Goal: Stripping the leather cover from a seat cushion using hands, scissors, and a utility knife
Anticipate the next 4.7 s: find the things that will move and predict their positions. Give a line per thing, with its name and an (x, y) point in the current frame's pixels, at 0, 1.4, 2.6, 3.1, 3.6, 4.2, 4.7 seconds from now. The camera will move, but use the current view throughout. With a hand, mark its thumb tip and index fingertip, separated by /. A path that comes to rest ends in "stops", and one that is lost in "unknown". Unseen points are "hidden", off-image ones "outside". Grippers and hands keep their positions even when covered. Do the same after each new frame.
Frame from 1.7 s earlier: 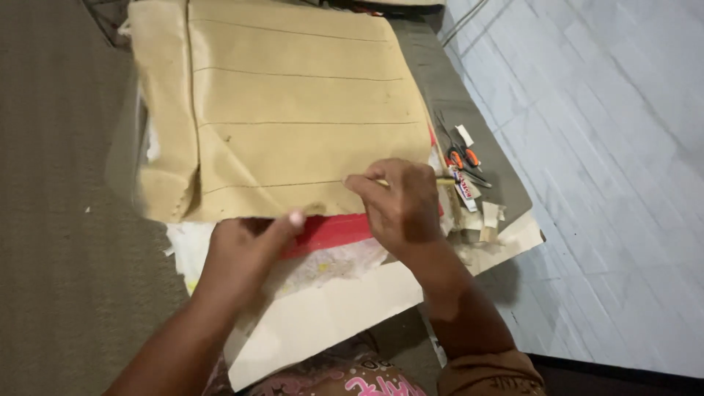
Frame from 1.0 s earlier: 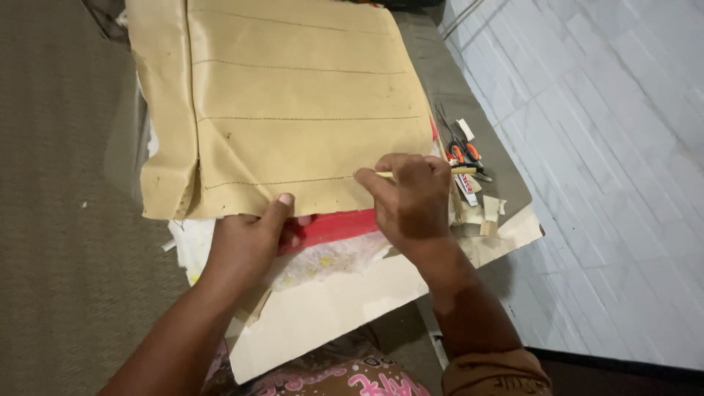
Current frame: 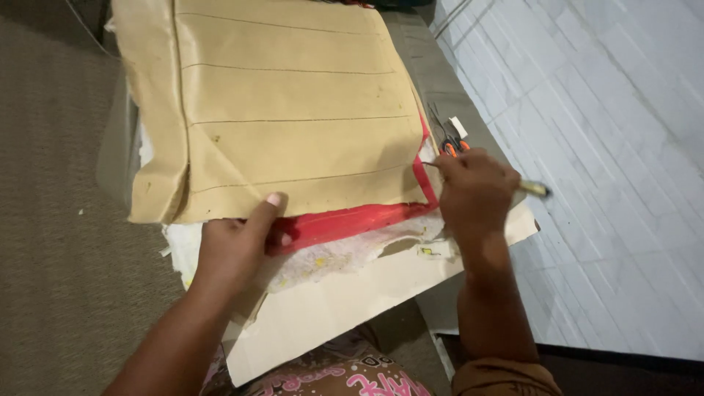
tan leather-covered seat cushion: (277, 119) (280, 120) (290, 117) (300, 110) (304, 119) (298, 116) (299, 116)
yellow and black utility knife: (487, 178) (368, 171) (449, 155) (459, 137) (339, 193) (343, 175) (370, 169)
left hand: (272, 200)/(284, 222) (221, 202)/(227, 205) (328, 181)/(341, 205) (242, 195)/(246, 211) (272, 206)/(267, 224) (266, 213)/(267, 236) (264, 213)/(264, 235)
right hand: (452, 163)/(440, 165) (325, 180)/(306, 183) (420, 156)/(436, 135) (437, 139)/(445, 132) (309, 196)/(311, 190) (292, 186)/(274, 187) (319, 181)/(302, 183)

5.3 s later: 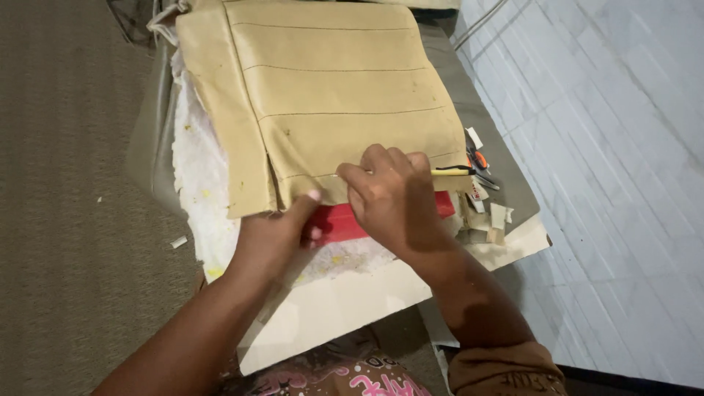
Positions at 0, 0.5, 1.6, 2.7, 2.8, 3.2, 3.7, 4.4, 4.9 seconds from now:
tan leather-covered seat cushion: (324, 114) (317, 119) (318, 117) (313, 120) (317, 122) (312, 121) (315, 122) (314, 128) (309, 122)
yellow and black utility knife: (405, 172) (417, 172) (518, 172) (471, 173) (473, 174) (473, 174) (479, 176) (492, 180) (492, 180)
left hand: (328, 187)/(323, 216) (311, 200)/(317, 233) (295, 200)/(298, 231) (264, 201)/(270, 216) (262, 202)/(274, 219) (265, 211)/(279, 230) (240, 213)/(267, 219) (192, 21)/(157, 1) (206, 77)/(204, 67)
right hand: (353, 179)/(343, 176) (363, 182)/(353, 177) (469, 161)/(465, 164) (459, 149)/(457, 158) (464, 145)/(459, 150) (467, 148)/(458, 148) (456, 174)/(452, 164) (388, 262)/(437, 201) (373, 262)/(399, 201)

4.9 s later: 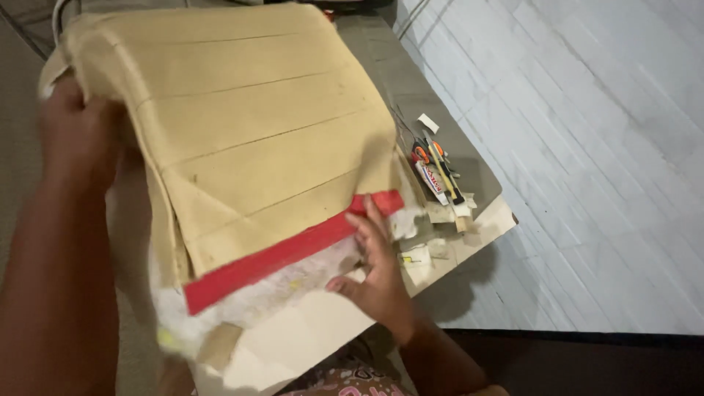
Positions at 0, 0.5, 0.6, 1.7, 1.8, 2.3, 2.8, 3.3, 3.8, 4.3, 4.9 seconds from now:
tan leather-covered seat cushion: (240, 143) (210, 137) (208, 139) (200, 145) (197, 146) (201, 145) (201, 148) (198, 150) stops
yellow and black utility knife: (443, 172) (443, 172) (437, 174) (342, 216) (339, 217) (352, 225) (352, 222) (356, 219) (353, 215) (366, 219) (374, 225)
left hand: (116, 110)/(114, 99) (161, 243)/(157, 232) (164, 255)/(165, 258) (263, 239)/(239, 225) (262, 239)/(241, 225) (261, 242)/(241, 224) (258, 245)/(247, 228) (261, 240)/(244, 216) (286, 249)/(258, 238) (290, 246)/(274, 239) (290, 251)/(282, 250)
right hand: (328, 285)/(350, 212) (359, 148)/(353, 127) (392, 132)/(382, 125) (315, 221)/(290, 214) (312, 223)/(287, 215) (314, 225)/(302, 223) (320, 226)/(303, 222) (322, 229)/(313, 229) (320, 223)/(317, 224) (330, 227)/(326, 230) (337, 231)/(334, 237)

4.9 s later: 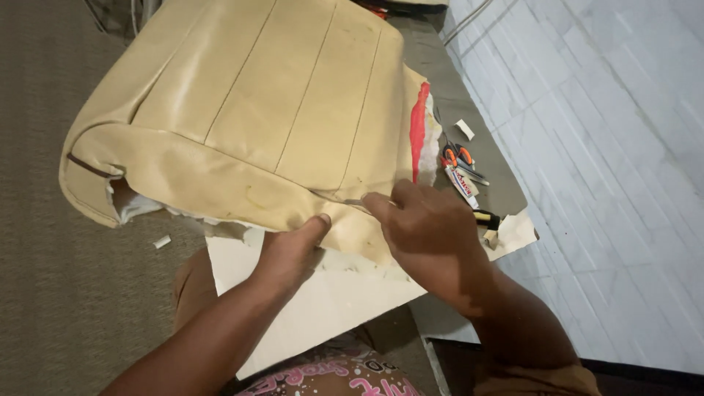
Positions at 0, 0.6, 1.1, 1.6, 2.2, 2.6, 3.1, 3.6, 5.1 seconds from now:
yellow and black utility knife: (422, 211) (432, 218) (364, 182) (335, 185) (348, 189) (350, 188) (362, 187) (381, 195) (301, 162)
left hand: (334, 226)/(320, 227) (326, 210)/(325, 217) (280, 194)/(260, 184) (259, 188)/(241, 186) (253, 195)/(234, 185) (251, 196)/(233, 185) (285, 214)/(270, 198) (272, 210)/(262, 219) (207, 182)/(195, 173)
right hand: (386, 212)/(381, 218) (402, 217)/(395, 224) (340, 179)/(330, 173) (293, 176)/(285, 178) (307, 184)/(302, 187) (313, 184)/(309, 193) (330, 187)/(315, 184) (290, 220)/(337, 203) (261, 157)/(254, 164)

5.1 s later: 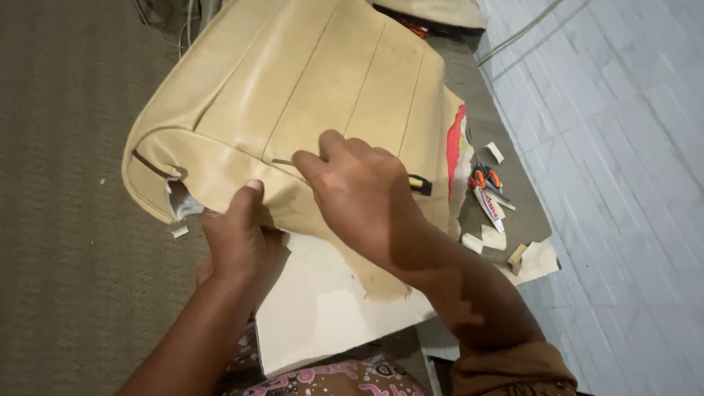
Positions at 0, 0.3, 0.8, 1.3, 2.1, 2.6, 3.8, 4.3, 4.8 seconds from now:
yellow and black utility knife: (352, 174) (348, 179) (367, 173) (353, 181) (353, 189) (360, 193) (368, 194) (333, 159) (308, 159)
left hand: (259, 184)/(248, 175) (261, 179)/(242, 161) (264, 183)/(260, 171) (270, 193)/(273, 185) (267, 200)/(269, 212) (274, 187)/(263, 182) (257, 188)/(256, 177) (234, 170)/(221, 167) (237, 168)/(216, 163)
right hand: (316, 167)/(308, 171) (312, 170)/(305, 175) (345, 171)/(327, 171) (337, 180)/(315, 183) (339, 187)/(320, 191) (339, 181)/(322, 187) (326, 193)/(322, 182) (310, 153)/(288, 145) (272, 150)/(263, 163)

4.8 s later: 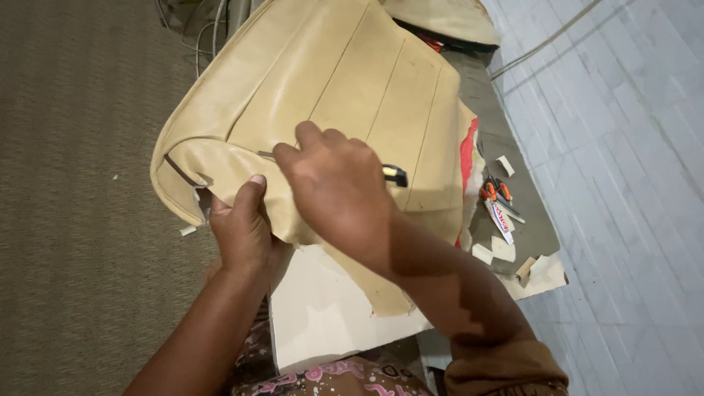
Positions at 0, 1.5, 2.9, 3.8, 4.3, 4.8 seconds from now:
tan leather-covered seat cushion: (327, 136) (331, 140) (331, 143) (331, 146) (337, 144) (358, 139)
yellow and black utility knife: (332, 165) (321, 204) (308, 191) (288, 190) (337, 180) (540, 192)
left hand: (265, 171)/(244, 165) (266, 186)/(251, 183) (234, 207)/(243, 203) (223, 213)/(234, 204) (279, 214)/(317, 188) (335, 199)/(347, 201)
right hand: (299, 155)/(289, 167) (305, 196)/(302, 185) (302, 189)/(295, 178) (284, 192)/(279, 175) (339, 180)/(336, 152) (577, 193)/(581, 182)

